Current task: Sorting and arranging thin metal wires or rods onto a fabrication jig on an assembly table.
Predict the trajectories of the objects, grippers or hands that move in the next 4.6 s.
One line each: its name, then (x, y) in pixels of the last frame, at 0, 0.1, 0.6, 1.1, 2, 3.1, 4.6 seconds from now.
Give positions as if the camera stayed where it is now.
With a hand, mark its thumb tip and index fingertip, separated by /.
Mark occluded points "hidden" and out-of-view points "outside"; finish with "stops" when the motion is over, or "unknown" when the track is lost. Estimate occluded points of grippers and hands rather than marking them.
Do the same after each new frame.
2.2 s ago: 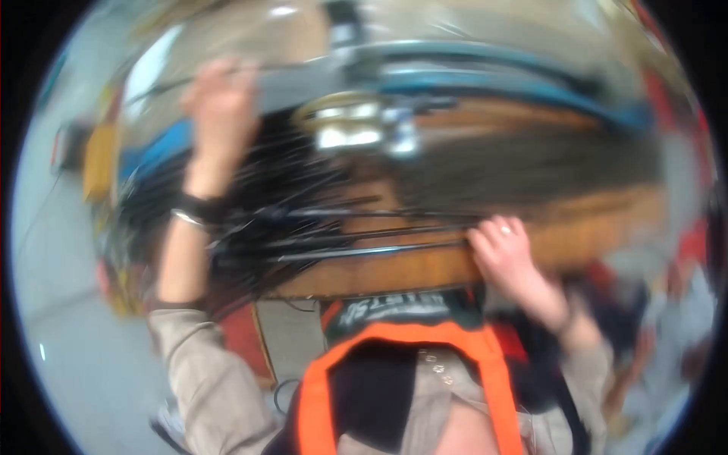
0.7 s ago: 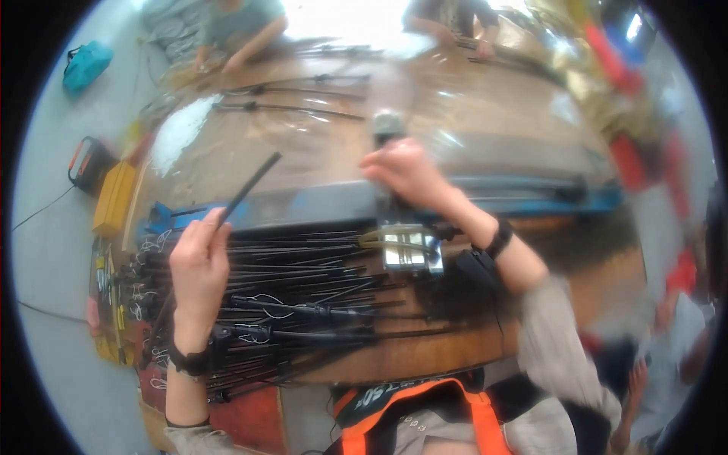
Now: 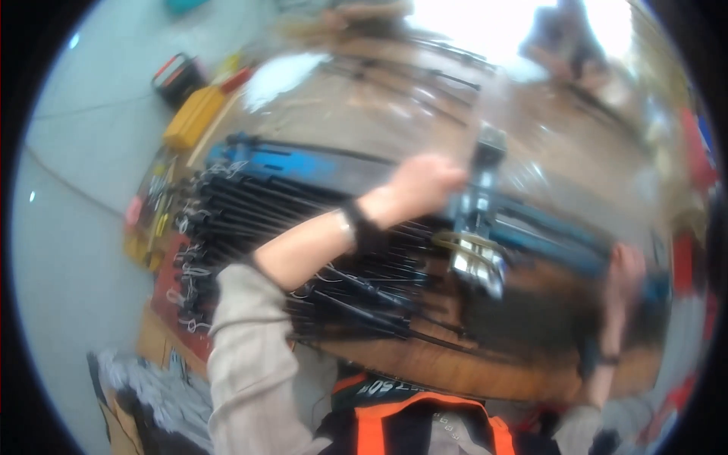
black umbrella shaft: (387, 165) (381, 166) (386, 172) (385, 175) (363, 142) (358, 131) (358, 131)
black umbrella shaft: (380, 322) (380, 322) (380, 322) (380, 322) (380, 322) (469, 237) (383, 170)
long coil spring: hidden hidden hidden hidden (549, 357) (567, 295) (549, 227)
left hand: (456, 185)/(453, 183) (453, 183)/(448, 181) (459, 190)/(452, 188) (454, 189)/(443, 190) (411, 160)/(407, 157) (462, 207)/(496, 183) (434, 186)/(435, 183)
right hand: (616, 251)/(616, 250) (613, 251)/(614, 250) (613, 258)/(613, 256) (552, 282)/(555, 272) (502, 375)/(507, 363) (589, 303)/(595, 297) (608, 253)/(608, 255)

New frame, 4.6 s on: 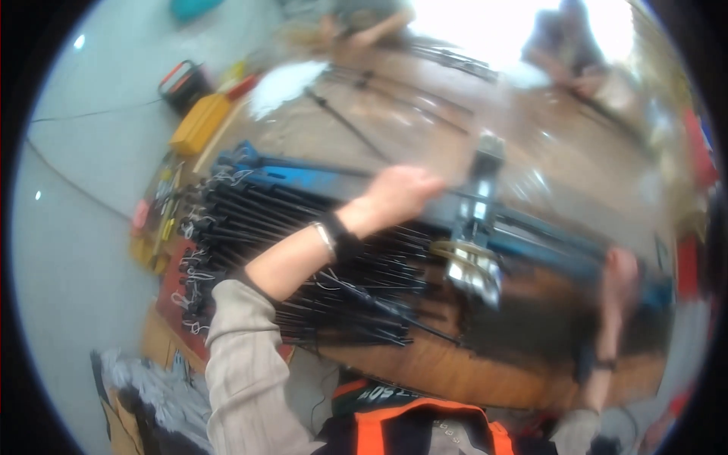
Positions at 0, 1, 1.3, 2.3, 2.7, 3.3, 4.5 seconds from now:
black umbrella shaft: (381, 177) (368, 160) (388, 180) (388, 184) (386, 177) (381, 182) (390, 88)
left hand: (433, 191)/(434, 188) (452, 193)/(442, 192) (453, 199)/(444, 196) (448, 197)/(441, 199) (450, 196)/(437, 195) (444, 190)/(431, 191) (486, 360)/(501, 350)
right hand: (612, 255)/(611, 257) (610, 252)/(611, 252) (609, 253)/(610, 253) (574, 256)/(582, 236) (581, 247)/(581, 234) (532, 287)/(540, 269) (525, 359)/(528, 357)

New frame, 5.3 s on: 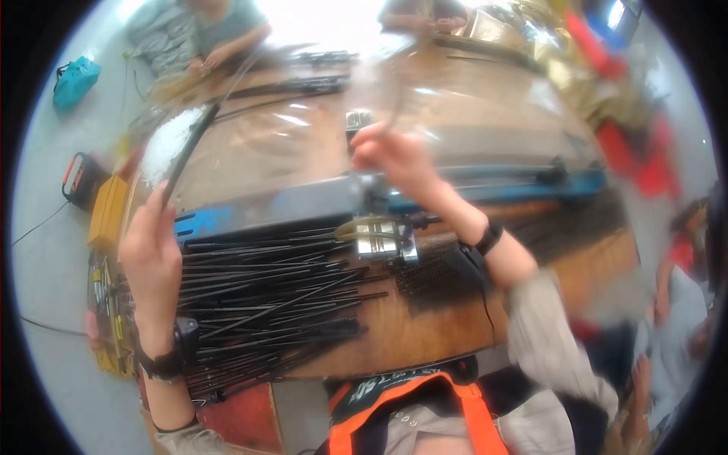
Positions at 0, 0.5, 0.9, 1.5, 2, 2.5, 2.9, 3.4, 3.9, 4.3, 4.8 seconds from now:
black umbrella shaft: (163, 205) (186, 219) (187, 214) (272, 197) (269, 195) (277, 194) (285, 190) (243, 166) (288, 120) stops
black umbrella shaft: hidden hidden hidden hidden hidden hidden hidden hidden (274, 307) (293, 307) (328, 314)
long coil spring: (392, 108) (317, 99) (379, 122) (460, 171) (460, 170) hidden hidden hidden hidden hidden hidden
left hand: (163, 205)/(162, 175) (189, 222)/(187, 199) (191, 217)/(193, 196) (332, 185)/(324, 188) (339, 182)/(331, 182) (330, 181)/(322, 184) (324, 182)/(318, 185) (280, 175)/(279, 167) (319, 294)/(312, 295) (334, 306)/(329, 307) (352, 317)/(352, 311)
right hand: (368, 144)/(360, 142) (327, 151)/(321, 148) (433, 160)/(432, 162) (518, 169)/(519, 168) (511, 169)/(510, 164) (469, 225)/(466, 215) (428, 233)/(427, 220) (428, 288)/(434, 269) (418, 281)/(417, 271) (416, 294)/(420, 282) (407, 305)/(411, 289)

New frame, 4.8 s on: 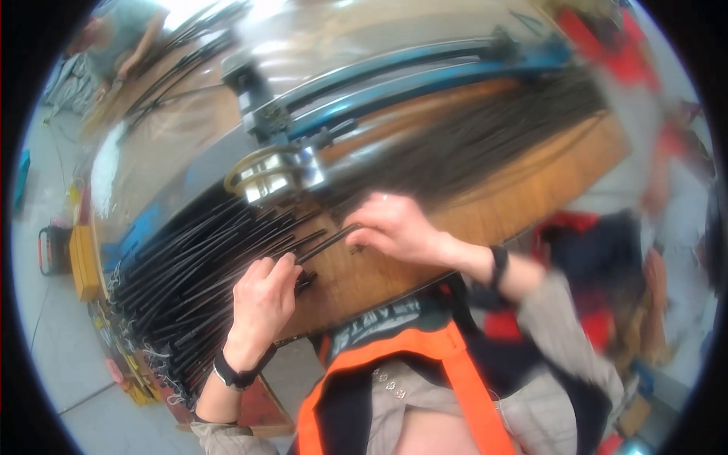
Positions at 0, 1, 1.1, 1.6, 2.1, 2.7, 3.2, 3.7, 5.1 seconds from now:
black umbrella shaft: (267, 275) (313, 106) (321, 93) (359, 98) (349, 100) (336, 116) (341, 122) (347, 108) (359, 176)
long coil spring: (444, 188) (489, 112) (497, 115) (538, 117) (515, 111) (516, 119) (511, 121) (520, 127) (526, 203)
left hand: (294, 270)/(291, 264) (345, 122)/(378, 96) (346, 106)/(377, 77) (383, 115)/(398, 104) (375, 117)/(401, 100) (359, 123)/(389, 105) (371, 118)/(400, 100) (376, 126)/(404, 108) (387, 206)/(425, 196)
right hand: (351, 240)/(350, 221) (468, 112)/(472, 85) (486, 90)/(491, 72) (542, 93)/(549, 91) (515, 87)/(519, 91) (533, 86)/(535, 93) (538, 83)/(539, 92) (472, 127)/(473, 113) (576, 90)/(575, 82)

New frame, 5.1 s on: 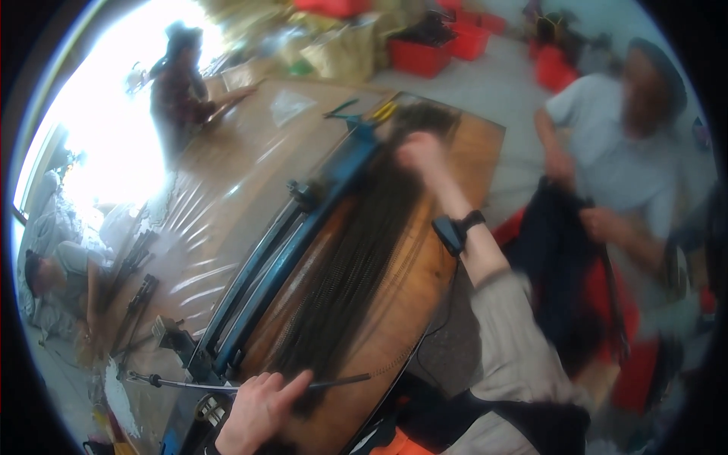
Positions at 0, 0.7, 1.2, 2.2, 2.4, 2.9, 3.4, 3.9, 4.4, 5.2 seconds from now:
black umbrella shaft: (256, 390) (244, 392) (223, 398) (204, 436) (212, 435) (140, 451) outside (159, 449) (169, 406) (175, 397)
long coil spring: (438, 279) (434, 291) (361, 303) (275, 366) (279, 373) (207, 296) (154, 319) (190, 303) (261, 270) hidden
left hand: (288, 395)/(306, 377) (275, 402)/(295, 378) (240, 400)/(242, 372) (213, 433)/(208, 412) (215, 430)/(212, 407) (141, 446)/(126, 432) outside (166, 445)/(157, 437) (192, 369)/(189, 372) (189, 367)/(191, 373)
right hand: (409, 142)/(404, 133) (394, 141)/(400, 138) (340, 211)/(336, 193) (259, 386)/(245, 374) (263, 383)/(246, 366) (270, 314)/(264, 303) (177, 365)/(174, 359) (230, 282)/(228, 287) (291, 213)/(292, 211) (276, 322)/(262, 315)

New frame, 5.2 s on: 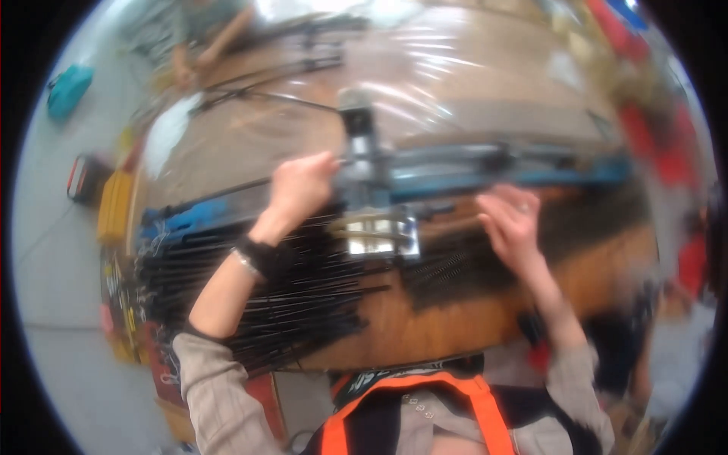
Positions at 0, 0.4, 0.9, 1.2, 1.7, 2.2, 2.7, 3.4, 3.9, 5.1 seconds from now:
black umbrella shaft: (284, 180) (301, 178) (255, 152) (264, 159) hidden hidden hidden hidden hidden hidden
black umbrella shaft: hidden hidden hidden hidden (278, 331) (348, 371) (346, 392) (404, 263) (402, 235) (191, 214)
long coil spring: hidden hidden hidden (491, 285) (481, 246) (507, 329) (501, 334) (547, 231) (532, 236) (443, 162)
left hand: (333, 164)/(326, 170) (332, 167)/(325, 169) (276, 150)/(282, 142) (274, 263)/(272, 248) (296, 323)/(297, 318) (370, 364)/(384, 349) (375, 383)/(387, 364) (412, 274)/(443, 250) (417, 245)/(445, 225) (193, 223)/(192, 197)
right hand: (484, 215)/(483, 199) (448, 221)/(447, 203) (448, 315)/(452, 305) (452, 306)/(451, 302) (469, 244)/(459, 248) (448, 352)/(453, 332) (443, 355)/(447, 338) (519, 237)/(523, 210) (505, 221)/(517, 197) (499, 214)/(502, 202)

